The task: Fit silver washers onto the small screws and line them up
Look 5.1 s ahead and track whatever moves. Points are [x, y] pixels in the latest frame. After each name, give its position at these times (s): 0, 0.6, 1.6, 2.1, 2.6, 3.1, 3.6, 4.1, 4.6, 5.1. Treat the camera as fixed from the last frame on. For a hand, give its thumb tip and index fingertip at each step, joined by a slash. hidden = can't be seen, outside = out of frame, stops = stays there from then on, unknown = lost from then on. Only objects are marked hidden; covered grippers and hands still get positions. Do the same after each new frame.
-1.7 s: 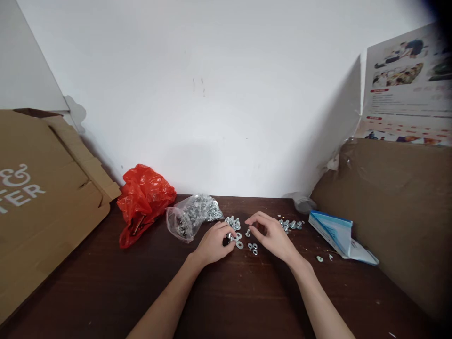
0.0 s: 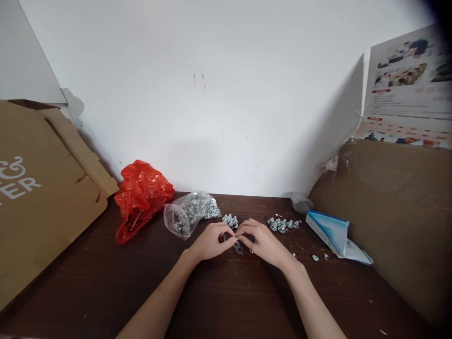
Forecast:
small silver screw: hidden hidden hidden [228, 230] [228, 231] [228, 231] [220, 213] [223, 218] [223, 218] [231, 218]
flat silver washer: [237, 236] [237, 236] [237, 236] [237, 236] [237, 236] [237, 236] [237, 236] [238, 237] [240, 232] [235, 219]
left hand: [236, 239]/[236, 241] [221, 240]/[232, 242] [226, 228]/[230, 230] [225, 228]/[231, 227] [226, 230]/[231, 234] [228, 231]/[231, 233] [219, 215]/[219, 214] [223, 219]/[226, 219] [223, 220]/[225, 220] [230, 222]/[235, 221]
right hand: [241, 236]/[236, 240] [247, 236]/[232, 240] [234, 230]/[228, 226] [248, 227]/[241, 228] [248, 241]/[245, 243] [236, 235]/[233, 234] [243, 232]/[237, 230] [240, 233]/[234, 230] [241, 232]/[241, 232] [237, 220]/[235, 221]

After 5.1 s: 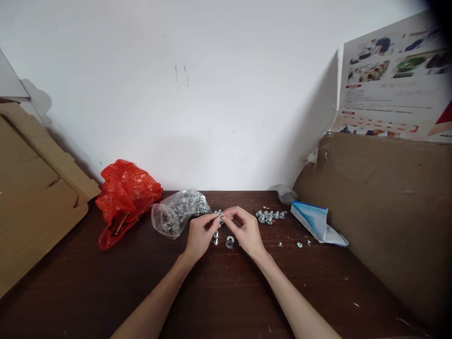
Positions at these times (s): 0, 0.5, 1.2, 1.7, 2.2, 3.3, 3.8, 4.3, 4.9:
small silver screw: [220, 216] [219, 220] [219, 219] [218, 219] [216, 222] stops
flat silver washer: [222, 217] [221, 220] [221, 219] [220, 219] [216, 222] [211, 223] stops
small silver hex nut: [237, 238] [237, 238] [237, 238] [237, 238] hidden [225, 219] [221, 219] [221, 218] [220, 222]
left hand: [219, 219]/[223, 218] [223, 225]/[222, 213] [224, 223]/[223, 217] [222, 224]/[225, 217] [216, 226]/[219, 225] stops

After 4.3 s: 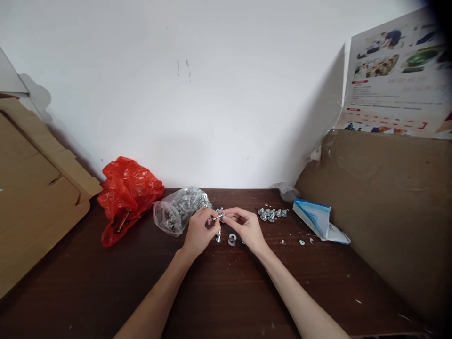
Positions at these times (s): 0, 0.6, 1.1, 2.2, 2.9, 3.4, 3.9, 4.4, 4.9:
left hand: [215, 220]/[218, 222] [218, 223]/[219, 223] [217, 223]/[219, 224] [221, 218]/[224, 218] [225, 220]/[227, 222] [221, 218]/[224, 219] [222, 219]/[226, 219] [221, 218]/[226, 217] [221, 218]/[227, 215]
right hand: [223, 218]/[222, 214] [224, 219]/[220, 217] [224, 219]/[222, 217] [225, 214]/[225, 219] [230, 210]/[225, 224] [225, 216]/[223, 215] [228, 212]/[228, 226] [226, 215]/[225, 224] [225, 216]/[226, 223]

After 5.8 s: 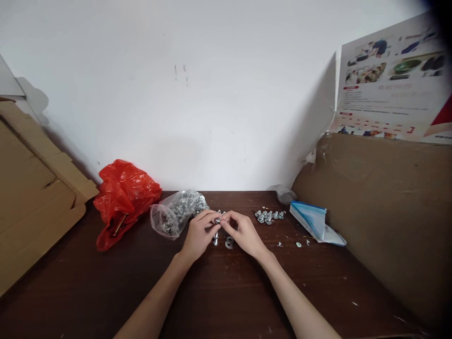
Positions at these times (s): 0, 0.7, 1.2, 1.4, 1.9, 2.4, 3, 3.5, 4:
left hand: [220, 224]/[224, 218] [218, 220]/[221, 218] [222, 226]/[226, 213] [221, 226]/[228, 216] [214, 225]/[218, 226] stops

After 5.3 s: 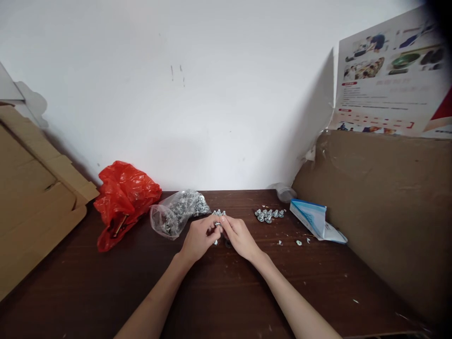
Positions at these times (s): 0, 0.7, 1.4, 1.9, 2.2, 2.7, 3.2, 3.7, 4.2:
left hand: [216, 227]/[221, 227] [214, 226]/[219, 226] [214, 225]/[218, 224] [220, 223]/[218, 213] [216, 217]/[218, 215] [219, 220]/[219, 218] stops
right hand: [221, 217]/[224, 232] [221, 219]/[221, 228] [221, 220]/[219, 227] [223, 216]/[219, 214] [224, 217]/[220, 213] [223, 218]/[219, 214] [222, 219]/[218, 216] [223, 219]/[219, 216] [225, 213]/[221, 221]

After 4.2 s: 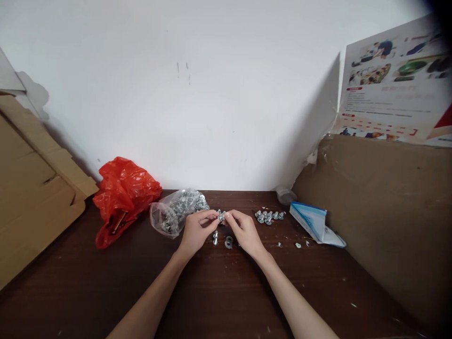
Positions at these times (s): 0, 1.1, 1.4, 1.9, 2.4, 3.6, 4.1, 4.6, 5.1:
small silver screw: [221, 217] [221, 216] [221, 218] [223, 218] [222, 218] [235, 218] [230, 217] stops
flat silver washer: [221, 217] [221, 216] [220, 218] [220, 218] [220, 218] [234, 219] [230, 218] stops
small silver hex nut: [222, 217] [222, 216] [223, 218] [223, 218] [222, 218] [235, 217] [230, 216] stops
left hand: [219, 220]/[221, 218] [220, 220]/[221, 218] [218, 221]/[220, 218] [219, 221]/[220, 219] [218, 221]/[221, 219] [214, 222]/[219, 220] [209, 228]/[218, 225] [206, 230]/[221, 229] [212, 236]/[227, 238]
right hand: [226, 213]/[222, 220] [226, 215]/[223, 218] [227, 215]/[223, 220] [222, 220]/[219, 217] [224, 221]/[220, 216] [238, 214]/[233, 214] [233, 215]/[227, 215] [240, 218]/[235, 219] [229, 240]/[224, 236]

